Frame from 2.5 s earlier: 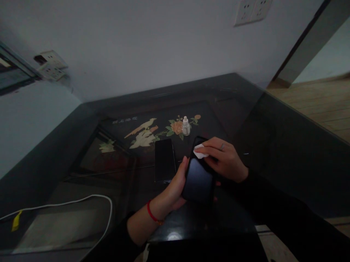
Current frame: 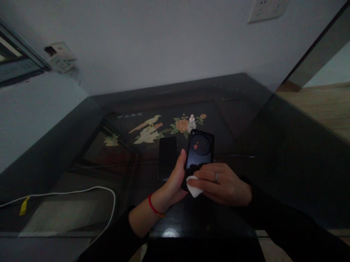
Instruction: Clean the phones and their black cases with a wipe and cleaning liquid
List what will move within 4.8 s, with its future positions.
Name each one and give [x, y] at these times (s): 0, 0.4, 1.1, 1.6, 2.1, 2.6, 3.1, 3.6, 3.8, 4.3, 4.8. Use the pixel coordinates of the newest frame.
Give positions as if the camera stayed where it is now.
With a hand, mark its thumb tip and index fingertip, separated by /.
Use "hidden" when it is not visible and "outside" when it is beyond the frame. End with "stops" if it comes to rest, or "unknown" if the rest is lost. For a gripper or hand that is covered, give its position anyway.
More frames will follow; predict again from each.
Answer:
black phone case with charm: [199, 162] [198, 160] [205, 169] [203, 168] [202, 166] [204, 170] [205, 169] [203, 165] [201, 163] [204, 167] [204, 167]
white wipe: [194, 186] [195, 187] [215, 141] [216, 144] [214, 154] [208, 156] [209, 155] [217, 148] [211, 157] [207, 159] [207, 160]
left hand: [185, 151]/[206, 151] [185, 151]/[206, 151] [193, 155]/[214, 162] [193, 155]/[215, 162] [191, 153]/[212, 160] [194, 157]/[217, 167] [194, 158]/[217, 168] [195, 156]/[203, 151] [193, 154]/[199, 148] [195, 157]/[209, 160] [195, 157]/[208, 158]
right hand: [199, 182]/[191, 180] [201, 182]/[192, 179] [217, 146]/[207, 143] [216, 146]/[211, 147] [211, 154]/[209, 155] [211, 156]/[202, 155] [212, 155]/[202, 154] [218, 148]/[214, 149] [212, 156]/[206, 157] [210, 158]/[203, 157] [209, 158]/[203, 157]

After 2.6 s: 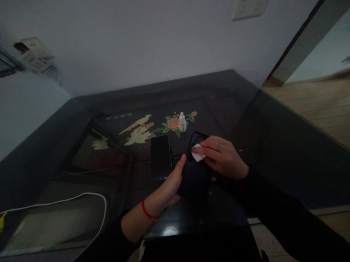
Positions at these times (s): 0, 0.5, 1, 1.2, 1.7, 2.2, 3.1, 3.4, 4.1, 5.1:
black phone case with charm: [196, 166] [196, 166] [194, 161] [192, 159] [196, 164] [196, 163] [194, 162] [194, 162] [196, 164] [197, 165]
white wipe: [198, 152] [199, 151] [207, 144] [201, 153] [197, 156] [197, 157] [201, 155] [199, 156] [205, 140] [200, 145]
left hand: [185, 155]/[207, 162] [186, 156]/[208, 164] [186, 153]/[195, 148] [184, 152]/[190, 145] [186, 154]/[201, 156] [186, 154]/[199, 154] [184, 154]/[199, 155] [185, 154]/[193, 149] [189, 154]/[200, 152] [188, 155]/[206, 161]
right hand: [201, 153]/[192, 152] [202, 151]/[193, 151] [208, 144]/[204, 145] [202, 153]/[197, 154] [200, 154]/[193, 153] [200, 155]/[193, 154] [202, 154]/[195, 154] [202, 155]/[194, 155] [208, 142]/[198, 140] [204, 146]/[195, 145]

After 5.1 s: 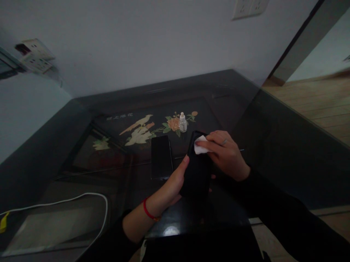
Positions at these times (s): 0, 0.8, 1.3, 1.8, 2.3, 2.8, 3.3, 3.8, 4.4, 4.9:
black phone case with charm: [197, 165] [197, 165] [195, 164] [195, 161] [189, 170] [193, 172] [193, 175] [185, 163] [194, 173] [191, 171]
white wipe: [201, 145] [201, 147] [198, 153] [216, 133] [203, 143] [205, 140] [203, 144] [205, 140] [200, 151] [195, 162]
left hand: [189, 155]/[207, 161] [186, 156]/[207, 161] [185, 155]/[202, 156] [185, 152]/[183, 142] [189, 157]/[199, 156] [191, 157]/[190, 143] [190, 156]/[195, 149] [173, 145]/[190, 143] [187, 154]/[199, 149] [178, 149]/[190, 141]
right hand: [205, 146]/[195, 145] [205, 149]/[195, 149] [204, 151]/[194, 152] [212, 131]/[211, 128] [204, 144]/[199, 140] [203, 146]/[197, 142] [205, 145]/[198, 143] [205, 145]/[199, 144] [202, 153]/[193, 150] [196, 163]/[188, 162]

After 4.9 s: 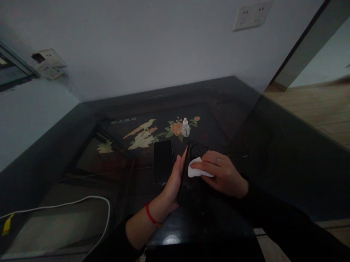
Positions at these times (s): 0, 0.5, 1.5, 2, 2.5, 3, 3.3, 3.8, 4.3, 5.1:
black phone case with charm: [194, 177] [189, 170] [194, 172] [189, 169] [187, 167] [185, 165] [185, 164] [185, 164] [198, 180] [199, 181]
white wipe: [197, 168] [198, 171] [189, 194] [188, 203] [193, 191] [196, 184] [197, 178] [199, 183] [208, 167] [217, 153]
left hand: [181, 154]/[193, 147] [172, 152]/[186, 144] [183, 155]/[200, 153] [179, 153]/[200, 154] [177, 151]/[195, 150] [174, 150]/[194, 148] [173, 148]/[193, 146] [174, 149]/[194, 146] [193, 163]/[199, 151] [193, 162]/[203, 152]
right hand: [199, 169]/[191, 167] [200, 171]/[192, 167] [192, 194]/[183, 189] [191, 197]/[183, 194] [196, 189]/[186, 187] [199, 182]/[189, 181] [201, 178]/[191, 176] [204, 182]/[194, 178] [207, 168]/[200, 164] [212, 158]/[206, 154]

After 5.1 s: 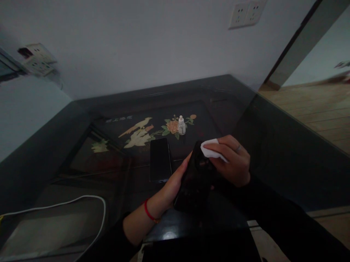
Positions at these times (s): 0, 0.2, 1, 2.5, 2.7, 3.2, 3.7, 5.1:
black phone case with charm: [195, 177] [194, 177] [191, 174] [188, 170] [187, 169] [187, 169] [195, 183] [194, 178]
white wipe: [212, 149] [201, 168] [205, 159] [201, 169] [210, 147] [213, 143] [206, 151] [213, 141]
left hand: [188, 158]/[198, 148] [187, 157]/[197, 149] [185, 154]/[194, 145] [178, 150]/[190, 143] [176, 151]/[191, 146] [175, 149]/[188, 144] [187, 156]/[200, 148] [185, 154]/[197, 146]
right hand: [207, 154]/[201, 150] [202, 167]/[195, 161] [205, 161]/[197, 157] [203, 165]/[195, 161] [207, 153]/[201, 151] [209, 146]/[205, 145] [203, 152]/[199, 151] [210, 146]/[204, 143]

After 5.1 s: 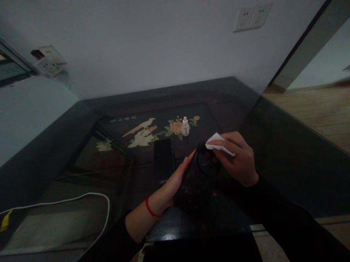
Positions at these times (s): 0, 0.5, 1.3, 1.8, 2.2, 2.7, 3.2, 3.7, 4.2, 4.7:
black phone case with charm: [197, 179] [191, 170] [189, 168] [194, 169] [197, 172] [195, 170] [188, 161] [190, 171] [191, 165] [191, 159]
white wipe: [218, 143] [213, 148] [211, 173] [205, 179] [198, 172] [191, 193] [214, 151] [204, 157] [213, 145] [203, 149]
left hand: [189, 155]/[201, 147] [184, 152]/[184, 142] [180, 153]/[192, 156] [185, 155]/[195, 148] [187, 156]/[203, 158] [184, 154]/[205, 158] [179, 151]/[187, 148] [189, 156]/[200, 158] [183, 151]/[186, 146] [180, 150]/[175, 135]
right hand: [214, 147]/[208, 145] [210, 152]/[204, 151] [209, 172]/[202, 169] [204, 177]/[195, 173] [197, 175]/[190, 171] [192, 191]/[187, 189] [208, 156]/[204, 156] [198, 162]/[196, 161] [206, 145]/[206, 143] [198, 151]/[196, 150]

